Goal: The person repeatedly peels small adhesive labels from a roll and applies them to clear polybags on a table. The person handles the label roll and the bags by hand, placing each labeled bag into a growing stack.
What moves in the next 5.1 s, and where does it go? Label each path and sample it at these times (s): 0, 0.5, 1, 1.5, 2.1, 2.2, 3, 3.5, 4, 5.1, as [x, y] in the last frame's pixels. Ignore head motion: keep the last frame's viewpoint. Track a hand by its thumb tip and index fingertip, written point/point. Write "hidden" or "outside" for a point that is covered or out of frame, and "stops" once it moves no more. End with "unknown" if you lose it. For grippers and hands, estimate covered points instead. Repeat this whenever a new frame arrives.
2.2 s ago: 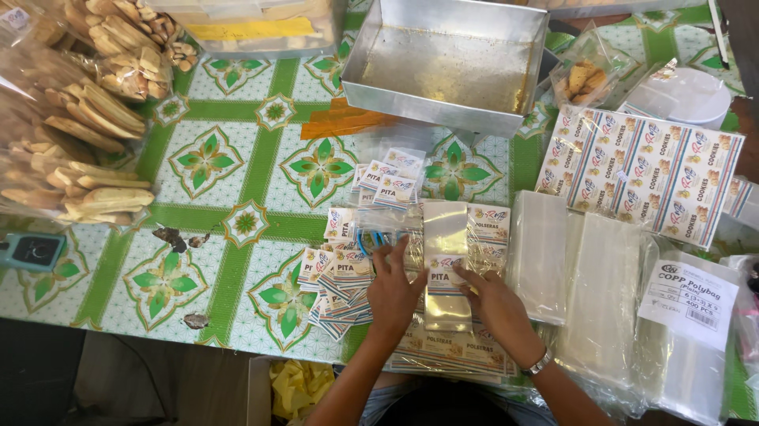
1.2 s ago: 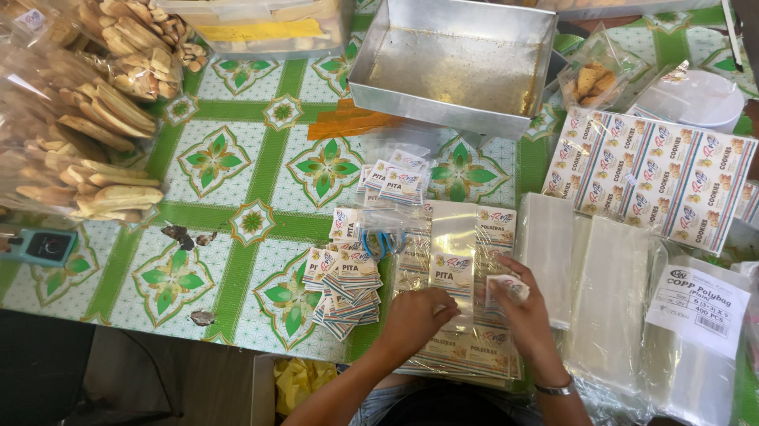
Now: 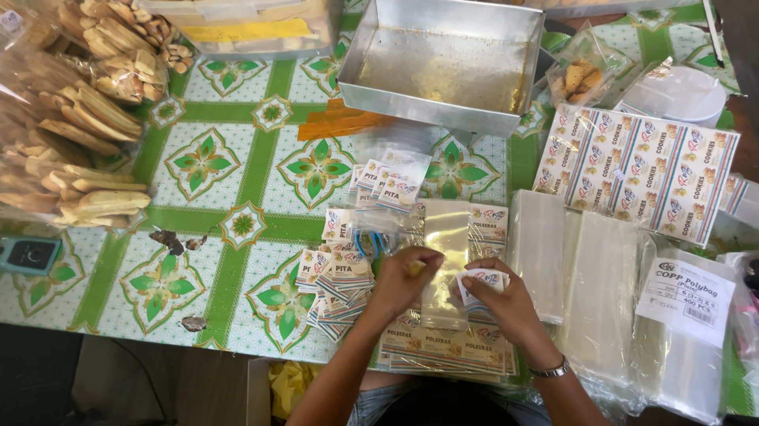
stack of PITA labels: [483, 285] [483, 288] [488, 278] [485, 268] [514, 260] [519, 264] [503, 275] [480, 283] hidden [513, 292]
PITA sticker label: hidden hidden hidden [472, 249] [464, 260] [462, 255] [457, 273] [446, 275] stops
bunch of yellow backing papers: [415, 269] [431, 282] [439, 279] [431, 279] [421, 278] [400, 263] [412, 276] [412, 283] hidden hidden
left hand: [437, 262]/[437, 254] [457, 286]/[455, 282] [458, 287]/[457, 277] [453, 265]/[452, 258] [432, 258]/[433, 255] [398, 244]/[400, 244] [438, 275]/[436, 272] [430, 281]/[426, 278] [430, 282]/[418, 249] [449, 316]/[432, 311]
right hand: [470, 281]/[469, 270] [467, 289]/[469, 279] [467, 282]/[473, 268] [468, 267]/[485, 235] [487, 263]/[508, 241] [497, 265]/[513, 244] [475, 277]/[492, 259] [461, 287]/[478, 274] [463, 297]/[451, 268] [507, 277]/[503, 255]

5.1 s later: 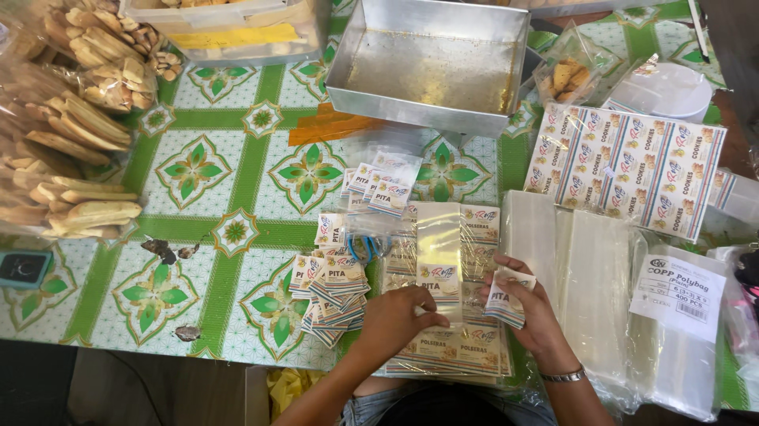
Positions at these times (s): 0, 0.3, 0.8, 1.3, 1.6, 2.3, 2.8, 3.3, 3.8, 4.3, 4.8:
stack of PITA labels: [508, 296] [509, 298] [487, 290] [482, 283] [476, 289] [483, 283] [485, 275] [479, 265] [486, 275] [505, 266] [504, 274]
clear polybag: [439, 266] [391, 199] [383, 192] stops
PITA sticker label: [438, 282] [392, 196] [383, 186] stops
bunch of yellow backing papers: hidden hidden [400, 256] [408, 263] [413, 267] [425, 277] [428, 272] [430, 261] [436, 267] [421, 281] [408, 300]
left hand: [444, 321]/[427, 316] [363, 237]/[366, 228] [423, 257]/[428, 249] [456, 284]/[452, 275] [457, 271]/[456, 267] [454, 284]/[454, 281] [455, 279]/[454, 271] [447, 269]/[447, 257] [454, 268]/[450, 261] [431, 257]/[426, 256] [459, 298]/[449, 284]
right hand: [502, 280]/[498, 259] [498, 283]/[493, 269] [473, 277]/[475, 268] [458, 283]/[467, 271] [462, 280]/[462, 265] [462, 285]/[464, 278] [464, 279]/[469, 267] [459, 269]/[467, 249] [465, 271]/[483, 239] [483, 273]/[502, 244] [484, 276]/[500, 251]

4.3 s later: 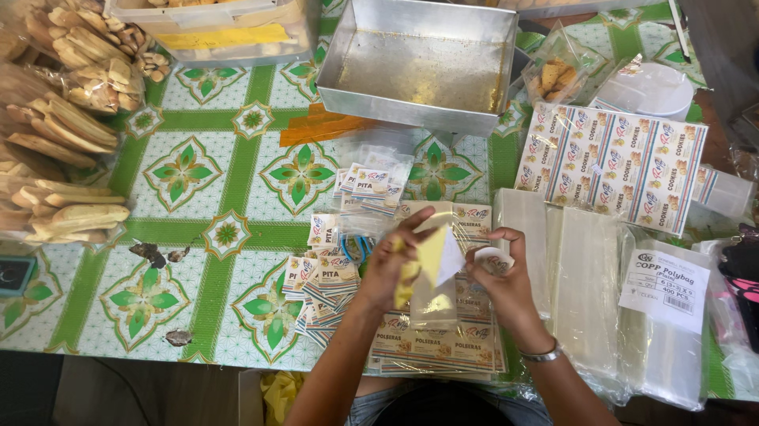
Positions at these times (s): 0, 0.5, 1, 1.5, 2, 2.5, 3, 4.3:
stack of PITA labels: [492, 259] [491, 268] [474, 301] [477, 275] [466, 274] hidden hidden [483, 283]
clear polybag: [433, 266] [433, 266] [433, 266] [433, 266] [433, 266] [433, 266] [433, 266] [376, 199]
PITA sticker label: [449, 256] [452, 267] [409, 267] [434, 273] [429, 270] [428, 270] [431, 272] [378, 196]
bunch of yellow backing papers: [409, 277] [397, 297] [388, 312] [392, 295] [396, 278] hidden hidden hidden
left hand: [418, 253]/[414, 252] [447, 293]/[438, 279] [395, 273]/[394, 274] [411, 275]/[408, 269] [413, 273]/[406, 273] [410, 254]/[391, 240] [417, 337]/[424, 323] [371, 241]/[369, 225]
right hand: [470, 267]/[489, 238] [471, 270]/[486, 245] [457, 305]/[466, 280] [455, 272]/[465, 255] [445, 279]/[462, 261] [447, 287]/[437, 265] [440, 284]/[440, 250] [471, 271]/[474, 250]

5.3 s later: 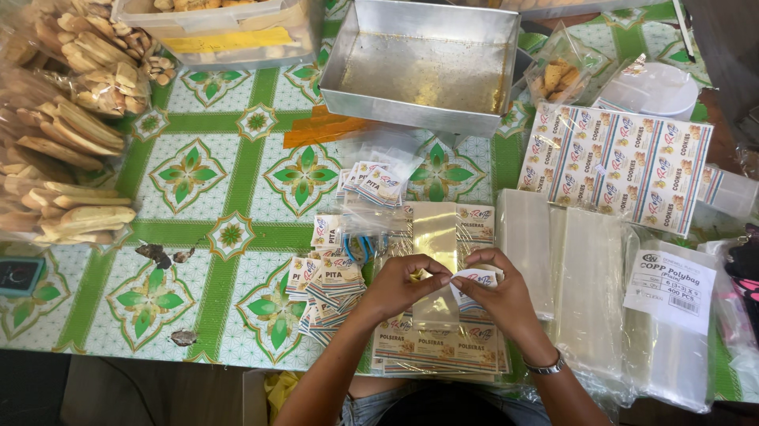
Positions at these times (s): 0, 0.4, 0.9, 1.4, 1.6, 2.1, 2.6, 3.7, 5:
stack of PITA labels: [476, 285] [474, 290] [479, 287] [518, 270] [486, 278] [484, 275] [522, 283] [490, 275] [506, 286]
PITA sticker label: hidden hidden hidden [462, 266] [464, 260] [444, 249] [347, 252] [439, 270] [450, 284]
bunch of yellow backing papers: [416, 276] [416, 273] [415, 270] [414, 267] [408, 265] [394, 260] [379, 254] [405, 267] [404, 261]
left hand: [448, 281]/[448, 278] [445, 283]/[445, 277] [447, 292]/[448, 285] [432, 271]/[432, 262] [442, 278]/[440, 267] [451, 281]/[449, 272] [358, 223]/[363, 225] [413, 262]/[407, 251] [401, 245]/[410, 229]
right hand: [458, 281]/[466, 265] [455, 284]/[463, 275] [458, 290]/[467, 281] [480, 271]/[500, 247] [462, 278]/[476, 256] [459, 274]/[477, 251] [498, 274]/[509, 254] [457, 271]/[480, 249] [479, 284]/[492, 257]

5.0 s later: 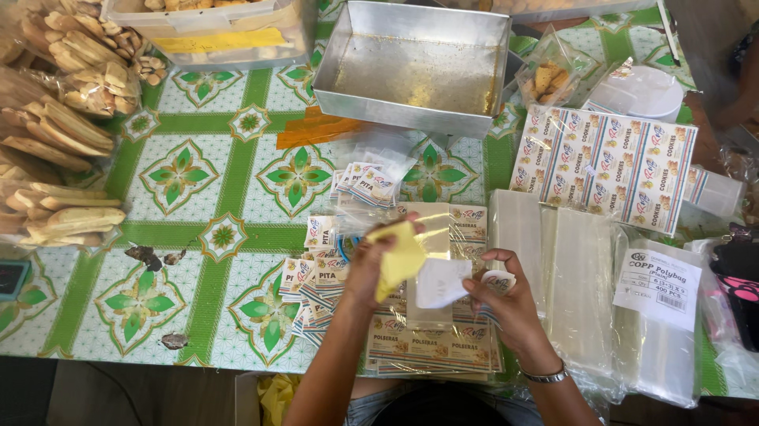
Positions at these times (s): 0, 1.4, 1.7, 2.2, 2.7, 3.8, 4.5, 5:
stack of PITA labels: [497, 284] [475, 271] [470, 275] [462, 280] hidden hidden hidden hidden
PITA sticker label: [442, 283] [430, 269] stops
bunch of yellow backing papers: [396, 260] [395, 277] [390, 282] [389, 284] [389, 279] hidden hidden [395, 285]
left hand: [394, 244]/[402, 229] [414, 271]/[410, 266] [411, 272]/[405, 270] [408, 278]/[402, 277] [413, 281]/[387, 253] [419, 333]/[424, 320] [418, 316]/[425, 311] [420, 294]/[411, 290]
right hand: [470, 283]/[484, 256] [451, 266]/[461, 252] [446, 277]/[463, 255] [442, 282]/[461, 261] [444, 285]/[442, 268] [440, 285]/[445, 245] [445, 269]/[443, 249] [448, 267]/[444, 249]

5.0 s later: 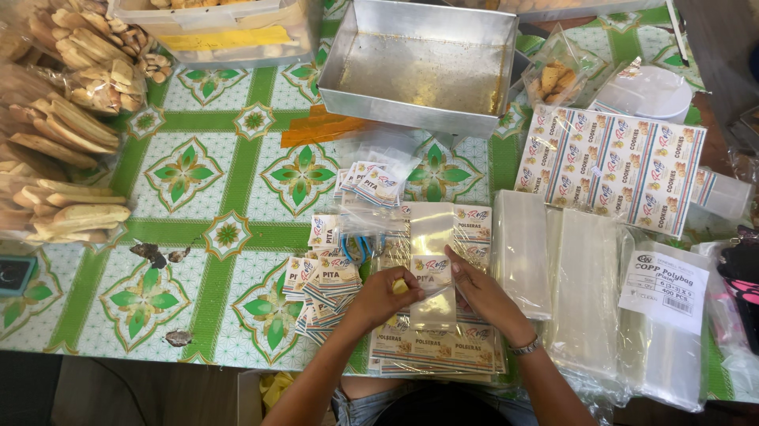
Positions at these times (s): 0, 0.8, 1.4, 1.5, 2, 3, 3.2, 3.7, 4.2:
stack of PITA labels: hidden [484, 289] [475, 281] [473, 281] [476, 281] [531, 269] [491, 286] stops
clear polybag: [433, 266] [376, 191] stops
PITA sticker label: [432, 273] [377, 189] stops
PITA sticker label: hidden hidden hidden hidden hidden [466, 266] [463, 261] [461, 254] [460, 249]
bunch of yellow backing papers: [400, 285] [376, 235] [420, 271] [421, 271] [424, 273] [419, 267] [422, 266] [441, 272] [445, 272]
left hand: [424, 294]/[416, 290] [387, 228]/[386, 217] [447, 275]/[447, 274] [448, 279]/[447, 276] [446, 282]/[444, 279] [437, 275]/[437, 265] [441, 273]/[437, 265] [457, 279]/[455, 270] [457, 278]/[455, 268]
right hand: [453, 268]/[449, 249] [470, 276]/[471, 247] [457, 279]/[465, 244] [456, 280]/[463, 245] [458, 282]/[457, 272] [491, 266]/[511, 240] [468, 284]/[482, 254] [467, 279]/[483, 249] [468, 280]/[484, 248]

